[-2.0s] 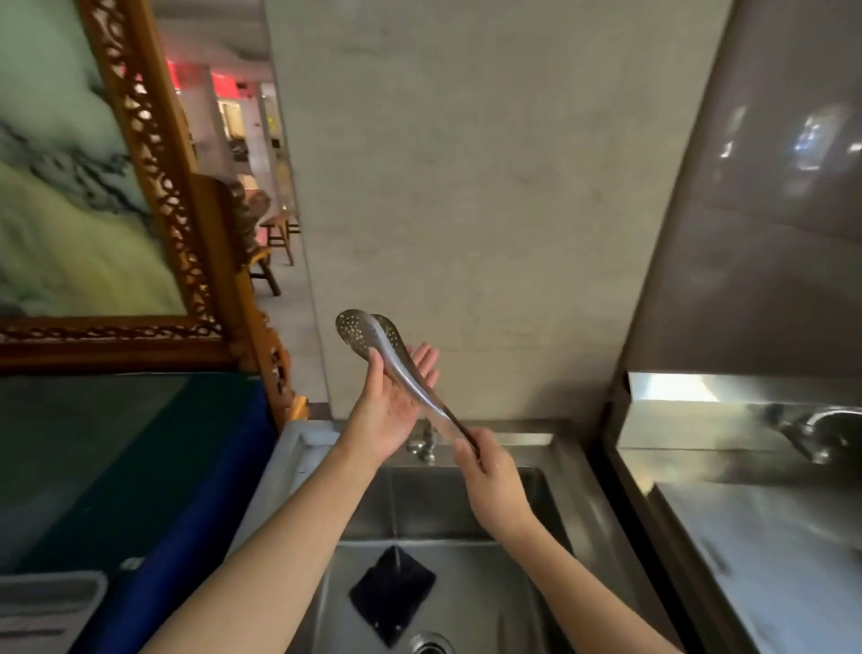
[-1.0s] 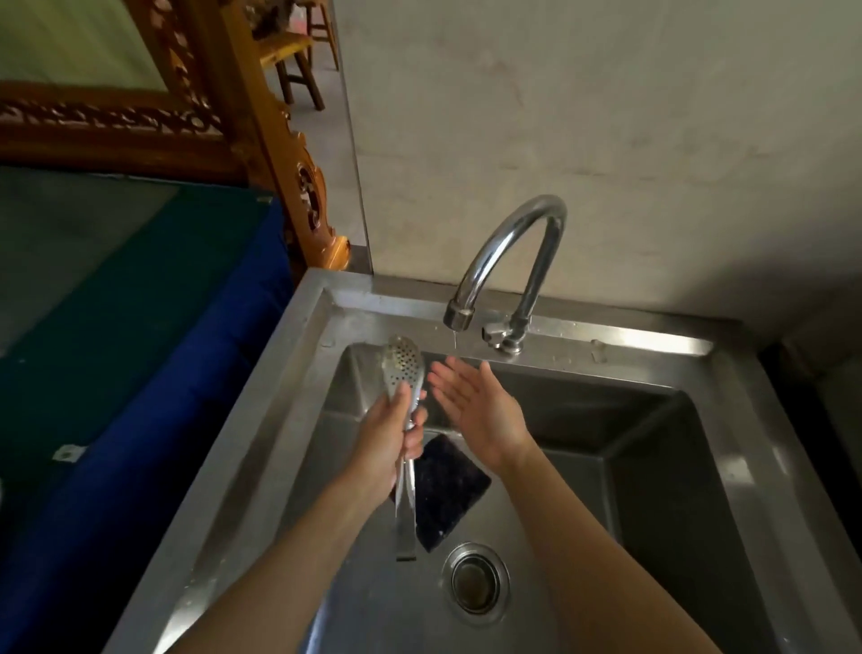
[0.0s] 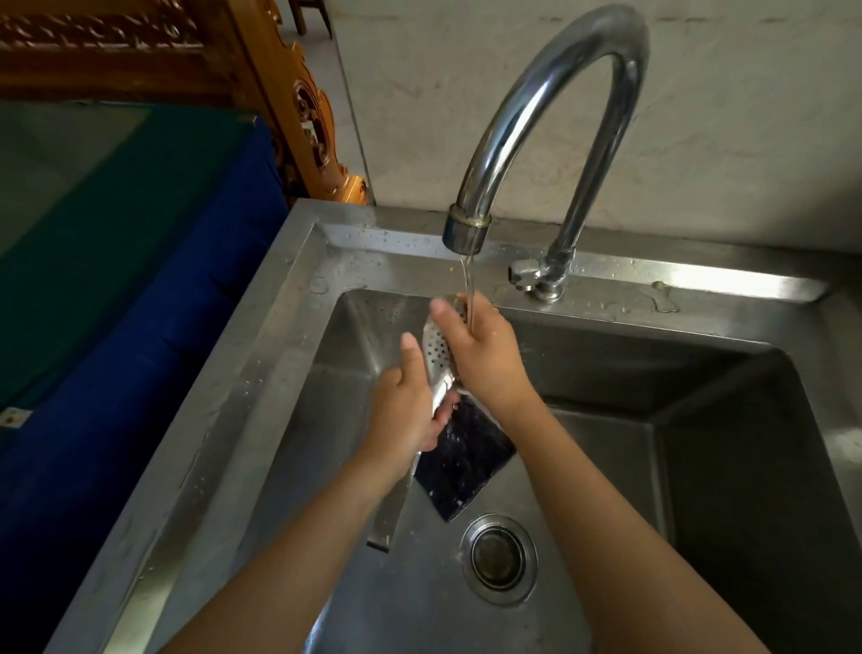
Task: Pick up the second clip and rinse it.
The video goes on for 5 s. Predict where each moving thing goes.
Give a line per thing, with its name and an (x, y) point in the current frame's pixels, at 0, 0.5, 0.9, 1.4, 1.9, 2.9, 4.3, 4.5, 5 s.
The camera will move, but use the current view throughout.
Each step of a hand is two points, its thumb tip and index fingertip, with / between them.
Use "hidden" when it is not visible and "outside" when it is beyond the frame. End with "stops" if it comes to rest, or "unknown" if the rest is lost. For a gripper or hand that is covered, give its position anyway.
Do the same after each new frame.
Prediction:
perforated steel tongs with rounded tips: (416, 425) (426, 423) (442, 374) (412, 417) (411, 432) (479, 414) (496, 440) (491, 432) (462, 429)
left hand: (409, 330)/(453, 392) (427, 327)/(456, 387) (427, 317)/(452, 376) (413, 310)/(441, 374) (423, 330)/(448, 383) (467, 280)/(491, 331) (478, 324)/(471, 309) (478, 329)/(482, 308) (425, 305)/(434, 258)
right hand: (431, 305)/(437, 326) (476, 274)/(464, 315) (467, 273)/(459, 315) (429, 289)/(442, 305) (468, 265)/(449, 308) (496, 234)/(477, 281) (498, 270)/(491, 321) (499, 289)/(482, 339) (452, 353)/(444, 363)

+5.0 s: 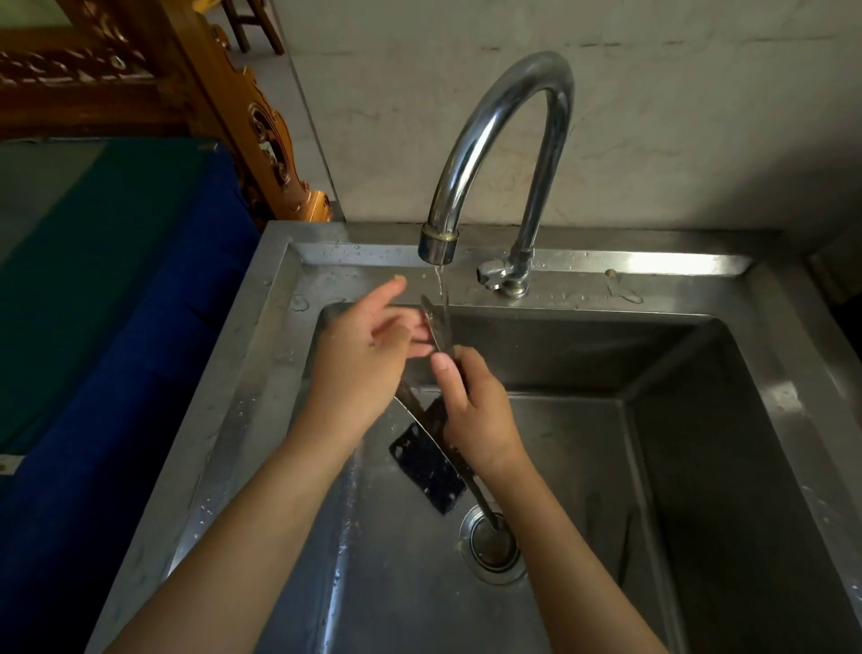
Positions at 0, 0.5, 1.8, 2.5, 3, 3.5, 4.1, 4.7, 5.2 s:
perforated steel tongs with rounded tips: (451, 421) (444, 428) (482, 438) (482, 435) (470, 427) (462, 427) (466, 433) (466, 434) (435, 424)
left hand: (407, 313)/(410, 270) (439, 337)/(441, 279) (487, 343)/(487, 329) (475, 334)/(478, 325) (421, 291)/(450, 299) (418, 297)/(434, 324) (451, 323)/(459, 324) (436, 305)/(405, 259) (419, 275)/(431, 297)
right hand: (436, 354)/(428, 364) (435, 342)/(410, 416) (466, 376)/(449, 390) (470, 353)/(448, 414) (462, 354)/(432, 395) (460, 344)/(424, 399) (470, 343)/(444, 415) (452, 340)/(450, 362) (440, 366)/(442, 389)

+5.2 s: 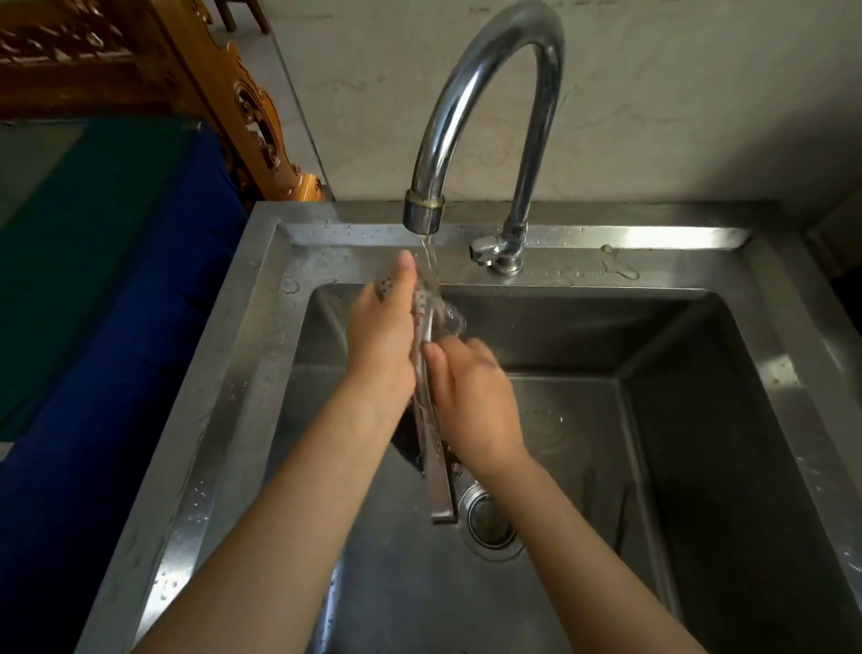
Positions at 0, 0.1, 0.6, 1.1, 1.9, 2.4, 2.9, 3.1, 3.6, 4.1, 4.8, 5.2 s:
perforated steel tongs with rounded tips: (427, 402) (428, 396) (433, 404) (418, 399) (396, 420) (390, 415) (441, 401) (442, 397) (461, 377) (464, 365) (469, 257) (445, 254)
left hand: (407, 251)/(420, 274) (379, 240)/(415, 293) (382, 250)/(423, 301) (358, 253)/(393, 302) (404, 283)/(399, 364) (360, 252)/(358, 335) (388, 271)/(377, 223) (430, 262)/(473, 261) (440, 241)/(468, 232) (407, 249)/(427, 244) (463, 256)/(486, 259) (409, 214)/(435, 246)
right hand: (431, 344)/(434, 368) (457, 342)/(462, 340) (454, 333)/(413, 374) (455, 323)/(407, 353) (446, 276)/(461, 337) (441, 280)/(421, 315) (461, 249)/(442, 269) (425, 260)/(405, 249) (451, 234)/(437, 208) (422, 279)/(434, 234) (477, 316)/(474, 342) (438, 347)/(446, 313)

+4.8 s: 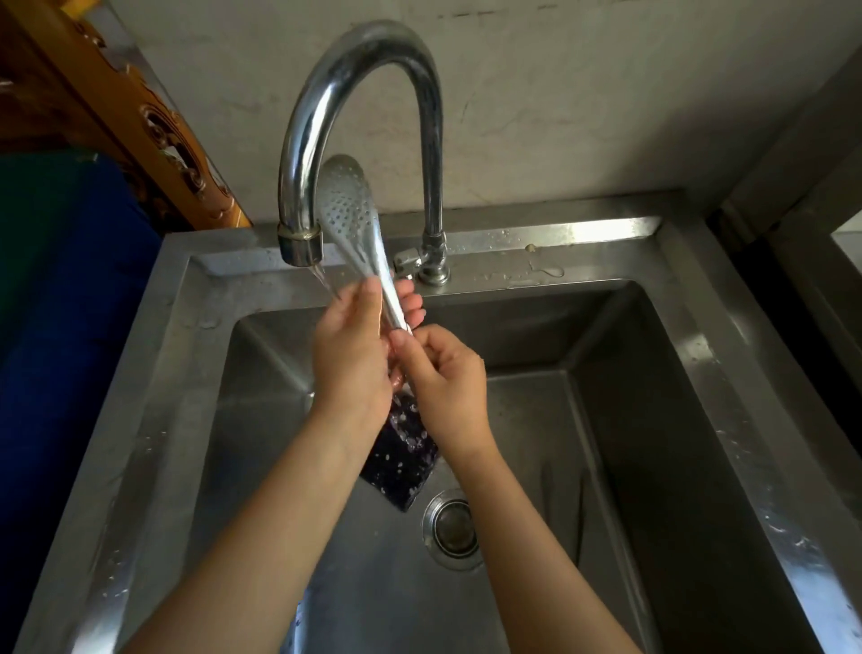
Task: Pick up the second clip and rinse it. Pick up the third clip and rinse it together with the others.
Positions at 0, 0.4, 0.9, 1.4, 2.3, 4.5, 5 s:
perforated steel tongs with rounded tips: (379, 276) (355, 275) (354, 292) (355, 295) (461, 513) (356, 422) (349, 434)
perforated steel tongs with flat tips: (566, 521) (566, 521) (566, 521) (566, 521) (566, 551) (367, 417) (367, 430)
left hand: (371, 276)/(395, 277) (311, 238)/(340, 269) (327, 229)/(374, 274) (346, 196)/(366, 248) (464, 467)/(472, 463) (334, 273)/(366, 270) (306, 273)/(355, 247)
right hand: (396, 334)/(395, 362) (360, 370)/(367, 334) (381, 342)/(374, 392) (386, 334)/(366, 375) (558, 518)/(593, 519) (327, 253)/(328, 249) (309, 281)/(299, 265)

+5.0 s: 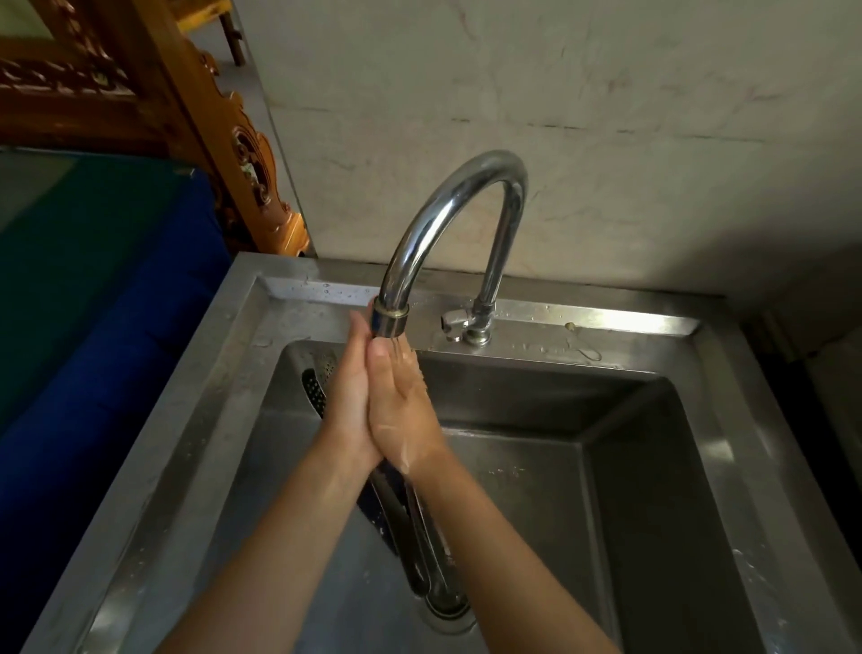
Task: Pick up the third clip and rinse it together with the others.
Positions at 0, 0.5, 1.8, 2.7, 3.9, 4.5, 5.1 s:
perforated steel tongs with rounded tips: (384, 485) (386, 490) (427, 450) (424, 436) (402, 388) (386, 357) (391, 336)
perforated steel tongs with flat tips: (415, 496) (408, 502) (410, 485) (438, 449) (430, 409) (384, 376) (411, 349)
left hand: (372, 326)/(425, 316) (374, 337)/(409, 331) (360, 313)/(383, 356) (415, 349)/(433, 344) (359, 264)/(384, 286) (306, 223)/(340, 246) (399, 289)/(413, 288)
right hand: (375, 336)/(364, 315) (400, 326)/(404, 299) (420, 398)/(400, 432) (407, 449)/(415, 420) (393, 417)/(400, 430) (369, 436)/(382, 397) (383, 381)/(385, 390)

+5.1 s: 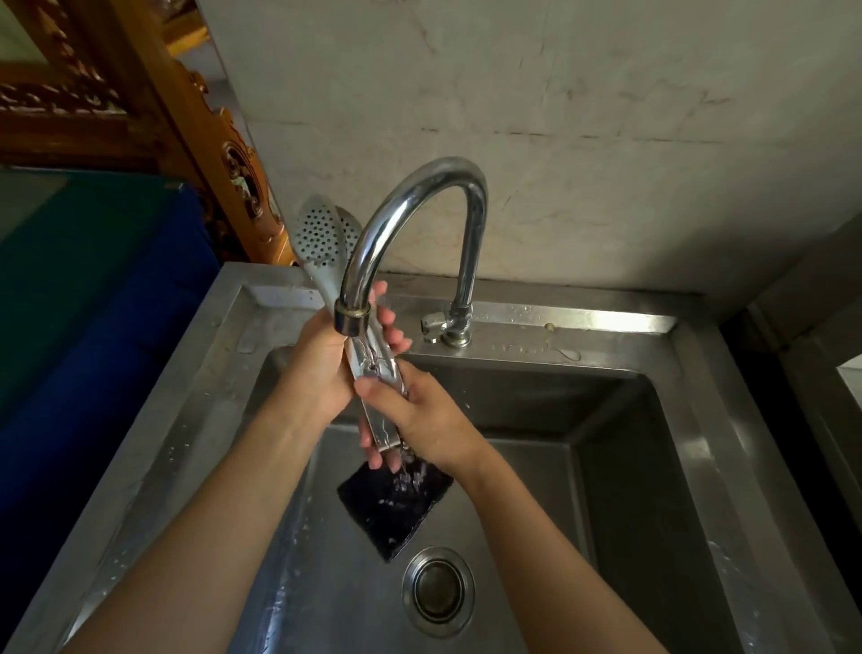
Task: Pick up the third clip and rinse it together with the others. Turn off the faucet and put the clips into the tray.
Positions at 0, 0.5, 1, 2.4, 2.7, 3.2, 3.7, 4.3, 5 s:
perforated steel tongs with rounded tips: (364, 337) (392, 404) (381, 424) (385, 452) (394, 542) (386, 599) (409, 536) (253, 585) outside
perforated steel tongs with flat tips: (357, 342) (397, 404) (390, 420) (376, 435) (401, 523) (388, 581) (337, 574) outside hidden
left hand: (371, 292)/(385, 291) (407, 323)/(409, 319) (383, 341)/(394, 356) (383, 404)/(401, 421) (416, 513)/(418, 508) (415, 595)/(417, 594) (360, 580)/(357, 589) outside unknown
right hand: (355, 381)/(358, 390) (381, 447)/(377, 478) (384, 448)/(375, 484) (399, 438)/(399, 463) (406, 551)/(410, 574) (416, 597)/(423, 612) (430, 550)/(443, 606) (280, 628)/(337, 579) outside

